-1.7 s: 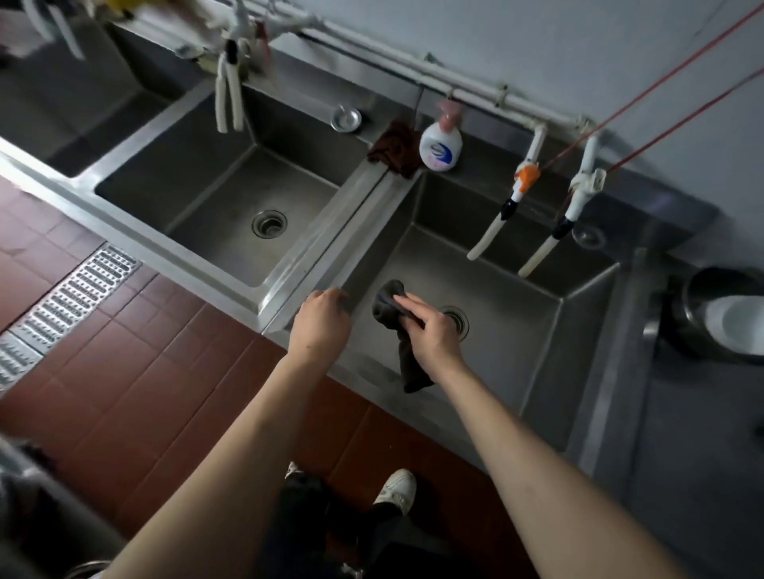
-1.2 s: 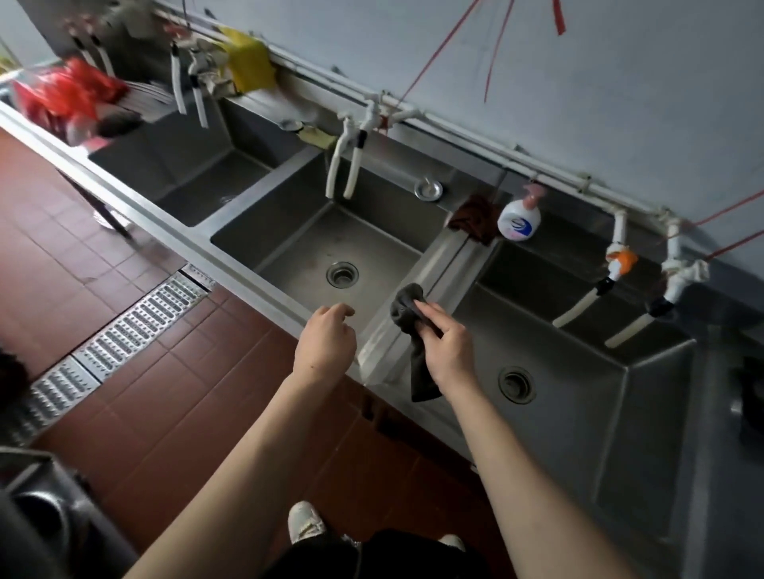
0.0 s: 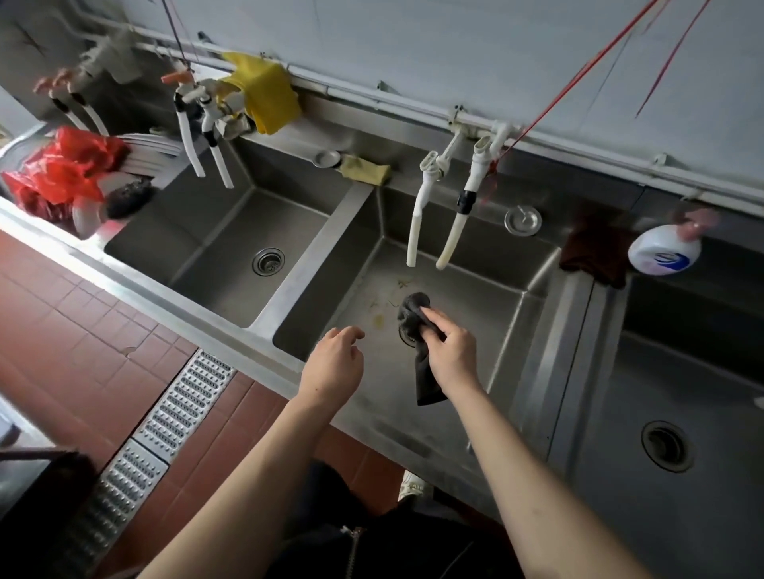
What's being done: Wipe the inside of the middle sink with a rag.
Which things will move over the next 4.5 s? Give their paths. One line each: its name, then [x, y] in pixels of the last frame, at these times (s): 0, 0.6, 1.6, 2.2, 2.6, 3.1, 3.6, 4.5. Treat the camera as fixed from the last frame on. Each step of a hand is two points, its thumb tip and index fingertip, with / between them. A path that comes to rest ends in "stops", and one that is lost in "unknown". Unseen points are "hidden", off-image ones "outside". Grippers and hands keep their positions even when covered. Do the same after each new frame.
dark gray rag: [421, 346] [366, 315] [387, 308] [381, 305] [394, 293] [416, 281] [409, 276] [387, 262]
left hand: [346, 345]/[361, 333] [321, 280]/[333, 277] [348, 227]/[357, 220] stops
right hand: [423, 329]/[420, 310] [372, 302]/[375, 288] [394, 301]/[399, 293] [380, 306]/[391, 293] [399, 294]/[406, 283] [416, 283]/[424, 272] [413, 278]/[422, 268] [392, 262]/[397, 247]

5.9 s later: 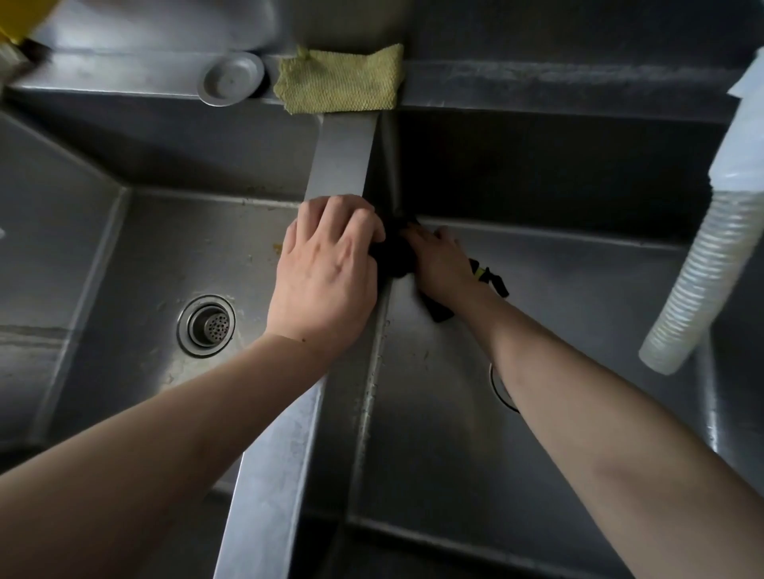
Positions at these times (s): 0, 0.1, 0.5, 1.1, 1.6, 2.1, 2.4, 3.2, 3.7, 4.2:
dark gray rag: [412, 265] [410, 259] [404, 311] [409, 278] [392, 423] [403, 336] [394, 485] [388, 482] [422, 506] [415, 510]
left hand: [357, 255]/[370, 239] [357, 256]/[370, 239] [360, 256]/[370, 241] [357, 255]/[366, 241] [356, 255]/[367, 242] [356, 255]/[365, 238] [357, 255]/[368, 240] [350, 356]/[361, 340] [349, 373]/[361, 357] [354, 376]/[362, 352]
right hand: [421, 261]/[402, 227] [416, 252]/[405, 216] [416, 318]/[391, 291] [407, 272]/[399, 249] [394, 427]/[370, 409] [412, 331]/[392, 310] [398, 483]/[367, 478] [400, 490]/[360, 479] [434, 521]/[394, 513] [424, 523]/[383, 520]

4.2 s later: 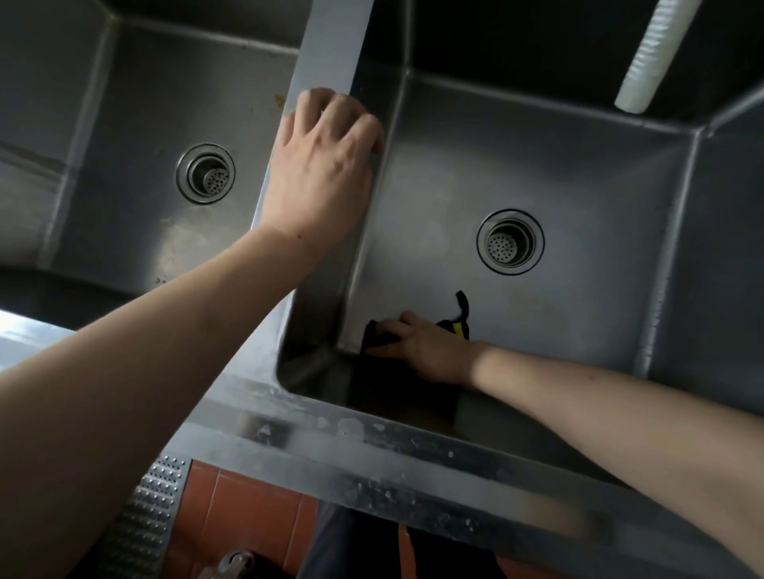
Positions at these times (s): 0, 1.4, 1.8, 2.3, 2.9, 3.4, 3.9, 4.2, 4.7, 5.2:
dark gray rag: [394, 341] [418, 330] [428, 247] [429, 195] [492, 143] [457, 130] [403, 224] [420, 299] [478, 345] [512, 351]
left hand: [355, 157]/[363, 143] [360, 168]/[362, 157] [354, 169]/[360, 158] [358, 172]/[363, 163] [358, 174]/[363, 165] [357, 175]/[362, 166] [358, 173]/[360, 164] [367, 168]/[366, 162] [399, 190]/[408, 167] [497, 334]/[505, 320]
right hand: [400, 352]/[366, 347] [421, 332]/[398, 323] [427, 243]/[410, 224] [436, 211]/[431, 182] [510, 145]/[506, 115] [466, 126]/[466, 94] [412, 232]/[394, 220] [438, 307]/[410, 297] [499, 338]/[471, 323] [716, 334]/[695, 305]

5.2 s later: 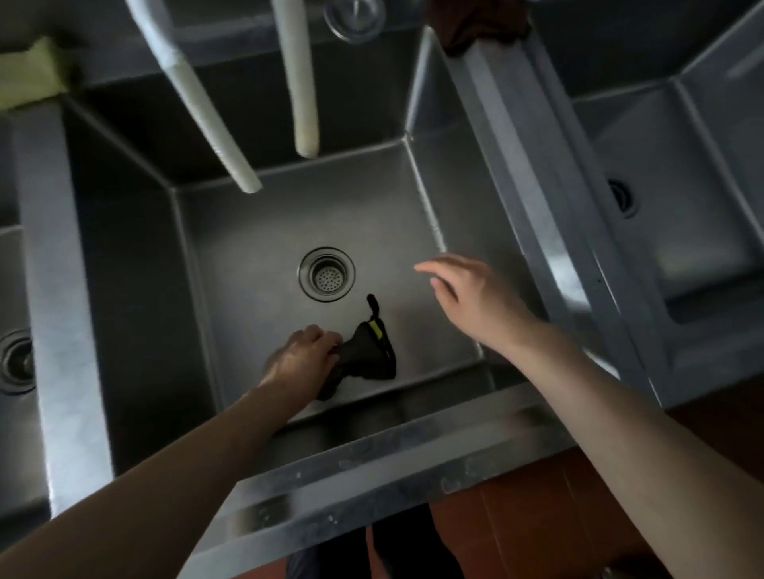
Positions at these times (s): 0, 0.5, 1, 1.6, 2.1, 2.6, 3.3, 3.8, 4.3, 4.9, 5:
dark gray rag: [356, 358] [365, 354] [398, 347] [358, 309] [434, 331] [439, 344] [342, 378] [406, 350] [411, 286] [392, 261] [394, 258]
left hand: [335, 353]/[339, 338] [347, 361]/[363, 336] [391, 354]/[410, 327] [355, 320]/[365, 300] [445, 351]/[459, 331] [438, 360]/[459, 361] [339, 395]/[363, 389] [413, 363]/[431, 358] [406, 293]/[425, 276] [401, 274]/[405, 249] [396, 275]/[407, 250]
right hand: [437, 277]/[418, 265] [496, 218]/[471, 214] [489, 214]/[475, 215] [480, 216]/[476, 216] [478, 218]/[478, 220] [478, 221]/[479, 224] [472, 219]/[477, 223] [476, 215]/[479, 220] [482, 212]/[481, 214] [463, 151]/[456, 142] [466, 127]/[457, 117]

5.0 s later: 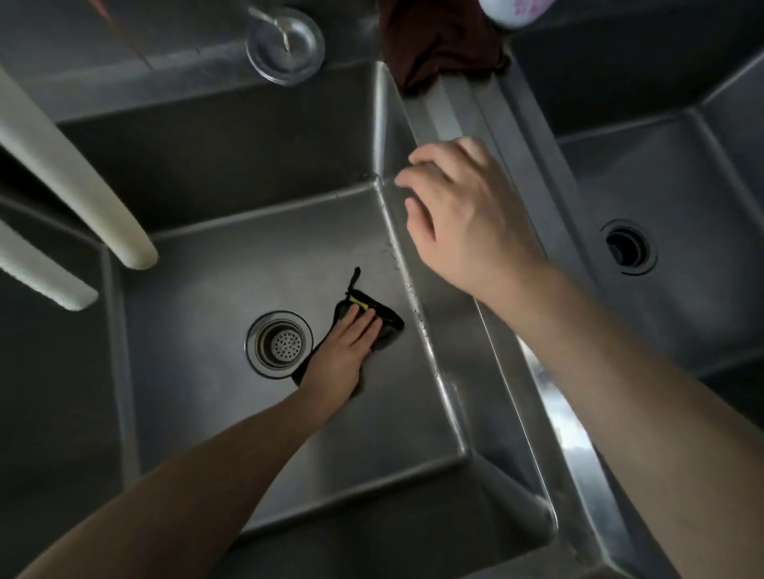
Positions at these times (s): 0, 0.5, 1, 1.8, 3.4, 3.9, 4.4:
dark gray rag: [361, 327] [314, 248] [306, 214] [325, 244] hidden [275, 130] [292, 117]
left hand: [362, 346]/[375, 318] [320, 250]/[310, 222] [319, 215]/[298, 202] [321, 248]/[316, 220] unknown
right hand: [421, 194]/[413, 179] [423, 173]/[423, 162] stops

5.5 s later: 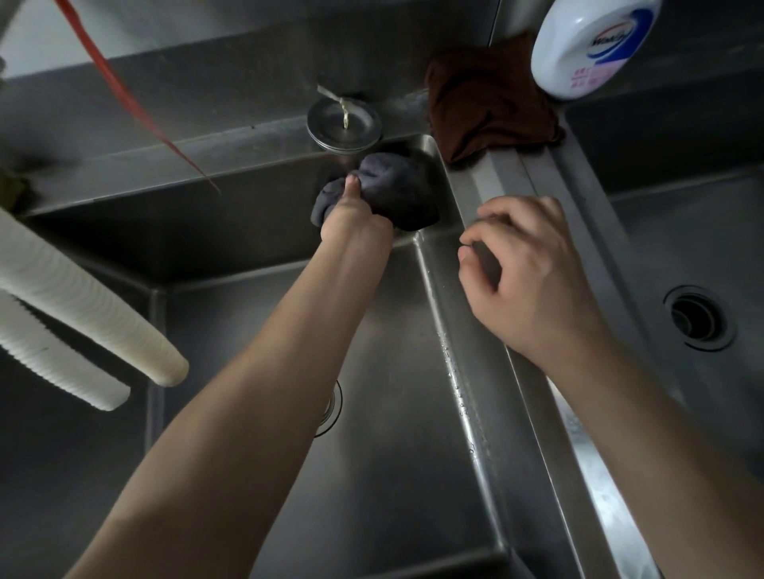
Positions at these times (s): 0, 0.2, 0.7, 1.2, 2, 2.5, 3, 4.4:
dark gray rag: [380, 191] [379, 194] [403, 251] [422, 278] [422, 267] [452, 379] [445, 363] [493, 549]
left hand: [355, 261]/[354, 230] [309, 207]/[315, 235] [393, 242]/[382, 246] [418, 279]/[418, 263] [412, 259]/[407, 239] [444, 382]/[442, 362] [438, 362]/[424, 329] [508, 560]/[504, 521]
right hand: [470, 245]/[472, 244] [471, 246]/[473, 243] [470, 247]/[472, 245] [469, 247]/[472, 244] [472, 248]/[473, 247] [484, 244]/[476, 245] [506, 309]/[493, 298] [514, 351]/[503, 339]

